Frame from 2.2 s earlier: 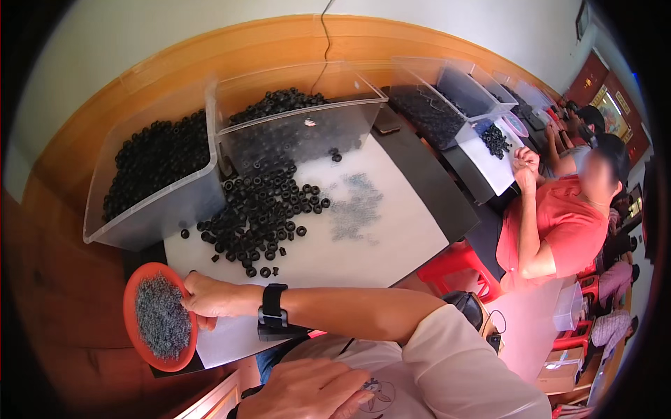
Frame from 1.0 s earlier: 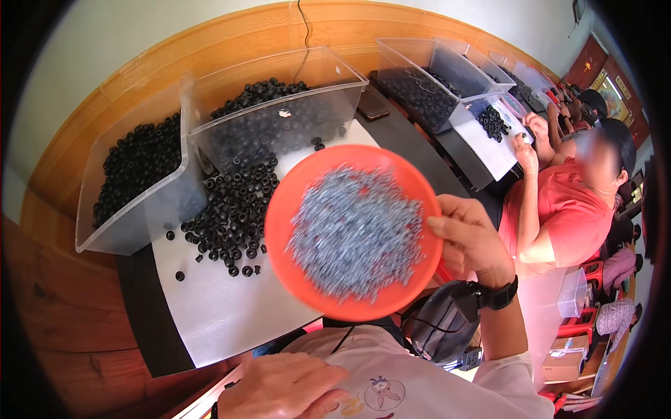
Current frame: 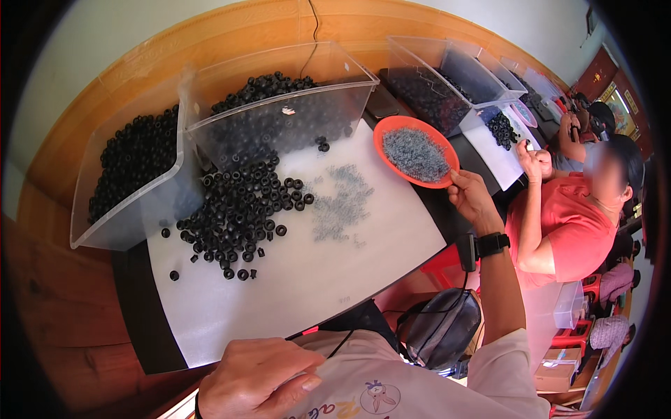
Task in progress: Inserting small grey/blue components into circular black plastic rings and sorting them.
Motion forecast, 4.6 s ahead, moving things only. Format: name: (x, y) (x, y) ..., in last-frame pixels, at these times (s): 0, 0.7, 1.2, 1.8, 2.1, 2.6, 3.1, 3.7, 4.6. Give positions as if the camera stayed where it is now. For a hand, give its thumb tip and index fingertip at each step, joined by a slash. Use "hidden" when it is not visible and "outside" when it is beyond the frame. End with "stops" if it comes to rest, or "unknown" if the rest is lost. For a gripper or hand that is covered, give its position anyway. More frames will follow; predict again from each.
black plastic ring: (281, 230) (281, 230) (281, 230) (281, 231) (281, 231) (282, 231) (275, 236) (250, 236) (223, 216)
left hand: (322, 381)/(319, 367) outside (166, 229)/(199, 200) (252, 256)/(263, 258) (240, 243)/(254, 249) (226, 230)/(244, 238) (264, 240)/(268, 239) (241, 217)/(262, 243) (207, 199)/(230, 228)
right hand: (454, 170)/(448, 174) (470, 179)/(466, 178) (334, 215)/(325, 209) (275, 240)/(269, 232) (289, 230)/(284, 223) (299, 226)/(292, 220) (289, 238)/(286, 227) (270, 246)/(257, 235) (353, 223)/(354, 219)

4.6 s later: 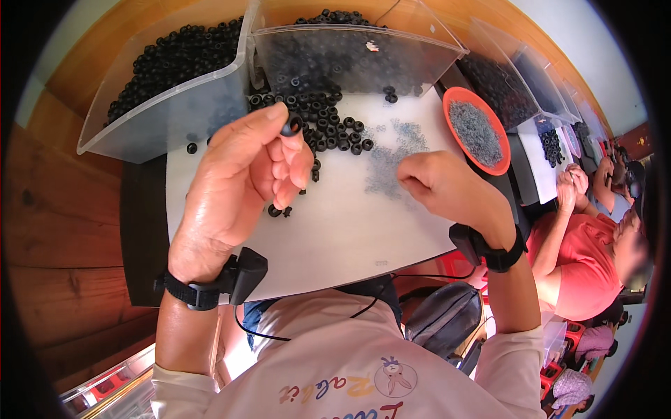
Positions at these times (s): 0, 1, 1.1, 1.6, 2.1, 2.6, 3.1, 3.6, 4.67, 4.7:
black plastic ring: (290, 126) (335, 160) (325, 153) (308, 145) (292, 140) (282, 138) (244, 152) (261, 167) (316, 190) (316, 189)
small grey spring: hidden (369, 149) (351, 136) (309, 125) hidden hidden hidden hidden (333, 193) (333, 192)
small black plastic plunger: (303, 189) (303, 189) (303, 189) (303, 189) (303, 189) (303, 189) (303, 189) hidden (342, 193) (343, 192)
left hand: (270, 104)/(289, 147) (324, 146)/(327, 179) (315, 140)/(322, 173) (298, 131)/(321, 170) (282, 125)/(306, 164) (272, 124)/(296, 159) (241, 133)/(256, 167) (260, 150)/(270, 174) (321, 177)/(325, 205) (321, 177)/(325, 205)
right hand: (411, 184)/(412, 179) (379, 159)/(381, 159) (361, 140)/(359, 147) (313, 126)/(317, 134) (300, 117)/(301, 135) (310, 157)/(295, 124) (339, 172)/(335, 170) (311, 198)/(308, 190) (348, 207)/(348, 192) (348, 206)/(349, 192)

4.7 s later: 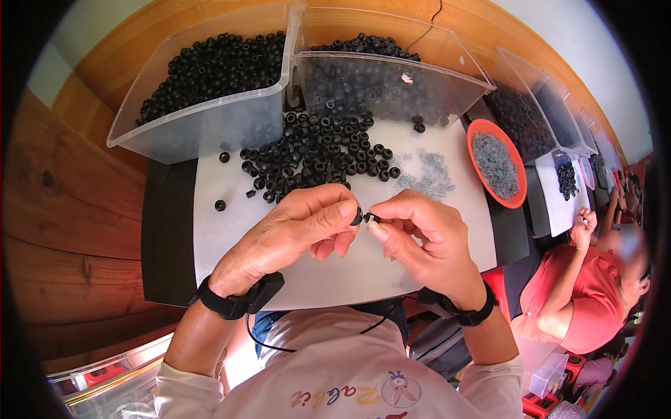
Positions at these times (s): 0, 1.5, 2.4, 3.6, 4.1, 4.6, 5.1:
black plastic ring: (355, 216) (372, 227) (379, 269) (370, 242) (371, 269) (374, 280) (380, 266)
small black plastic plunger: (373, 218) (383, 235) (386, 277) (382, 249) (377, 276) (379, 288) (384, 275)
left hand: (355, 203)/(355, 228) (373, 207)/(371, 242) (385, 247)/(378, 281) (367, 220)/(362, 261) (376, 250)/(369, 278) (376, 266)/(373, 286) (377, 240)/(387, 278)
right hand: (375, 231)/(378, 218) (377, 246)/(387, 227) (375, 301)/(367, 239) (382, 256)/(387, 244) (374, 287)/(378, 272) (374, 303)/(369, 242) (371, 295)/(370, 227)

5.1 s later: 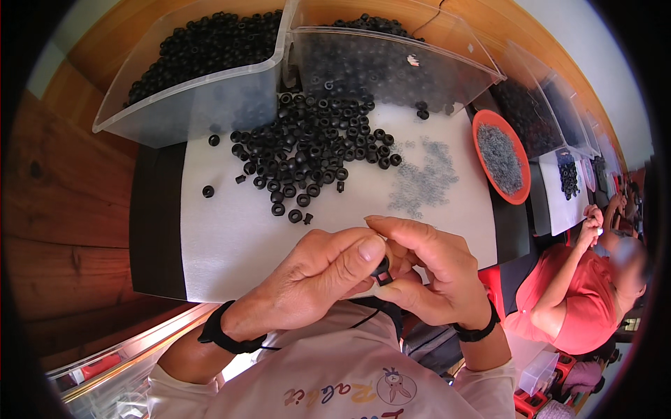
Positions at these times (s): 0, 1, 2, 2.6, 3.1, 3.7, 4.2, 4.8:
black plastic ring: (380, 266) (377, 247) (371, 254) (367, 264) (366, 275) (373, 295) (371, 299) (357, 279)
small black plastic plunger: (384, 278) (386, 246) (385, 260) (378, 272) (377, 280) (381, 301) hidden hidden
left hand: (378, 238)/(386, 279) (373, 223)/(380, 261) (368, 230)/(363, 270) (375, 240)/(346, 273) (377, 253)/(343, 280) (372, 271)/(363, 307) (372, 267)/(363, 316) (346, 237)/(345, 302)
right hand: (368, 297)/(370, 221) (394, 251)/(386, 228) (377, 271)/(382, 251) (367, 288)/(381, 266) (367, 300)/(381, 274) (371, 323)/(358, 250) (366, 330)/(356, 268) (341, 307)/(338, 248)

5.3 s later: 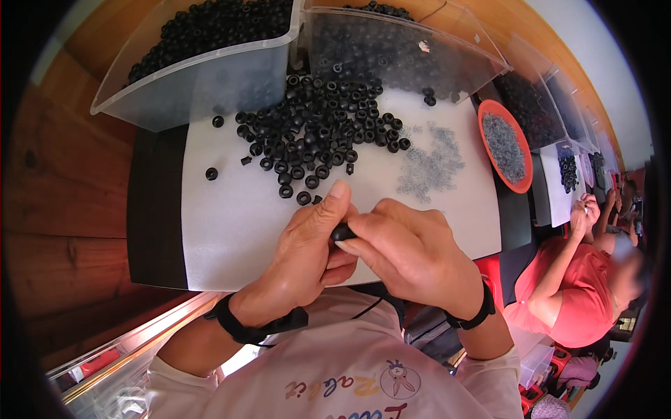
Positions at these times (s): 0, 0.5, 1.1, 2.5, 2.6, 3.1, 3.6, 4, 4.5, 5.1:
black plastic ring: (350, 156) (350, 156) (350, 156) (350, 156) (350, 156) (350, 156) (350, 156) (351, 166) (353, 169) (383, 154)
black plastic ring: (404, 144) (404, 144) (404, 144) (404, 144) (405, 148) (381, 157) (397, 160) hidden hidden hidden
left hand: (331, 178)/(350, 235) (331, 189)/(349, 245) (332, 174)/(353, 239) (378, 244)/(359, 268) (377, 233)/(358, 262) (320, 107)/(319, 155) (319, 107)/(317, 146) (318, 104)/(319, 142) (328, 110)/(326, 145) (384, 149)/(386, 157)
right hand: (353, 246)/(355, 226) (345, 258)/(343, 227) (343, 258)/(345, 216) (424, 152)/(419, 141) (418, 157)/(413, 145) (395, 173)/(389, 159) (408, 169)/(400, 155) (376, 172)/(367, 162) (367, 176)/(366, 166) (395, 175)/(387, 131)

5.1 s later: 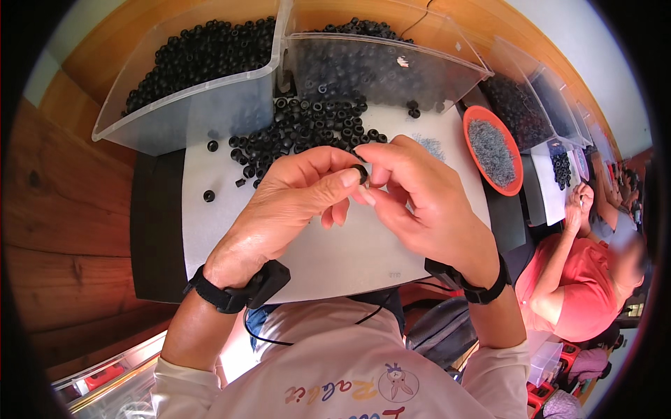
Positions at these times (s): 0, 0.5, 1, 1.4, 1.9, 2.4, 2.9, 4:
black plastic ring: (359, 174) (384, 188) (390, 185) (397, 205) (382, 192) (329, 163) (299, 166) (285, 189)
small grey spring: hidden hidden hidden hidden (392, 183) (336, 150) hidden (312, 182)
left hand: (360, 169)/(365, 175) (362, 175)/(376, 178) (360, 161)/(364, 192) (372, 187)/(369, 213) (358, 170)/(363, 201) (320, 141)/(346, 179) (297, 139)/(322, 175) (292, 161)/(302, 200)
right hand: (375, 190)/(362, 152) (377, 198)/(371, 169) (447, 204)/(445, 199) (438, 226)/(438, 216) (398, 189)/(398, 183) (348, 162)/(348, 152) (345, 191)/(319, 150) (343, 202)/(340, 193)

